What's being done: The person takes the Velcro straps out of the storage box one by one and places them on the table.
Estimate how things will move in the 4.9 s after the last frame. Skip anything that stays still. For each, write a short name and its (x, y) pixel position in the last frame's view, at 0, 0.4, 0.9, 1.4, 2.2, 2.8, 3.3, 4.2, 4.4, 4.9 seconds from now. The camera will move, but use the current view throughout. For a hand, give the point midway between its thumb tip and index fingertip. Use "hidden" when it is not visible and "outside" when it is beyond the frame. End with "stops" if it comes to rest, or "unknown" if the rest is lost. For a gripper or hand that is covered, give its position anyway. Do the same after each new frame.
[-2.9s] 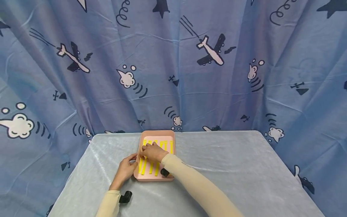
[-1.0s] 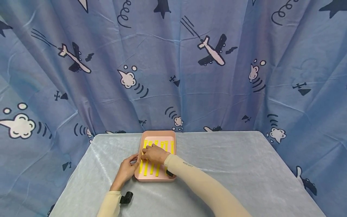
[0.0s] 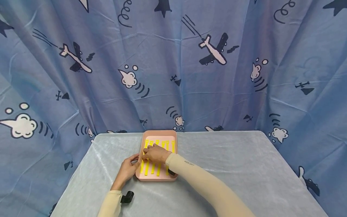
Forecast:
yellow Velcro strap: (148, 159) (148, 159) (144, 156) (146, 149) (157, 148) (171, 148) (179, 150) (186, 153) stops
right hand: (154, 160) (151, 160) (150, 156) (154, 150) (162, 140) (177, 140) (185, 141) (192, 145) (192, 146) (192, 148)

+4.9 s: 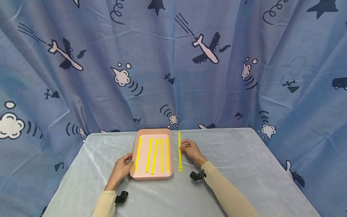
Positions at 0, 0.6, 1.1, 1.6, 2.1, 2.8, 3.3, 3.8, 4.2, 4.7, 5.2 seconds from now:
right hand: (186, 146) (187, 145) (187, 148) (187, 148) (185, 144) (177, 140) (164, 142) (157, 146) (150, 152) (148, 155) (147, 159)

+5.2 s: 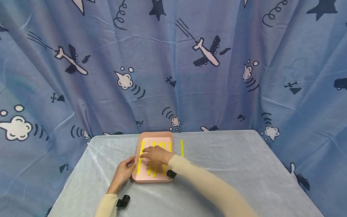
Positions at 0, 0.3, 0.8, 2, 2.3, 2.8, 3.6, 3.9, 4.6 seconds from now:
yellow Velcro strap: (141, 158) (141, 158) (141, 158) (144, 159) (144, 158) (141, 154) (150, 145) (156, 144) (171, 144)
right hand: (149, 161) (149, 161) (149, 163) (148, 161) (147, 161) (147, 155) (157, 145) (162, 144) (174, 140)

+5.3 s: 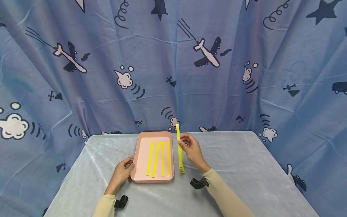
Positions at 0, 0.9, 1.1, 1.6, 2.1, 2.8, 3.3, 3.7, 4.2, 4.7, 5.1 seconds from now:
yellow Velcro strap: (179, 147) (191, 153) (189, 155) stops
right hand: (185, 139) (196, 144) (195, 146) (194, 147) (194, 148) (194, 147) (188, 144) (180, 144) (167, 148) (159, 150) (157, 150)

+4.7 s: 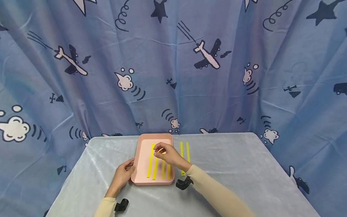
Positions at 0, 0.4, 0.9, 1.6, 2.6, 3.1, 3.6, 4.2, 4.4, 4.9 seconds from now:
yellow Velcro strap: (151, 160) (151, 160) (151, 160) (151, 160) (148, 161) (146, 159) (142, 151) (147, 147) (152, 143) (166, 142)
right hand: (160, 152) (157, 152) (154, 150) (153, 156) (154, 159) (150, 159) (150, 153) (154, 146) (158, 143) (173, 139)

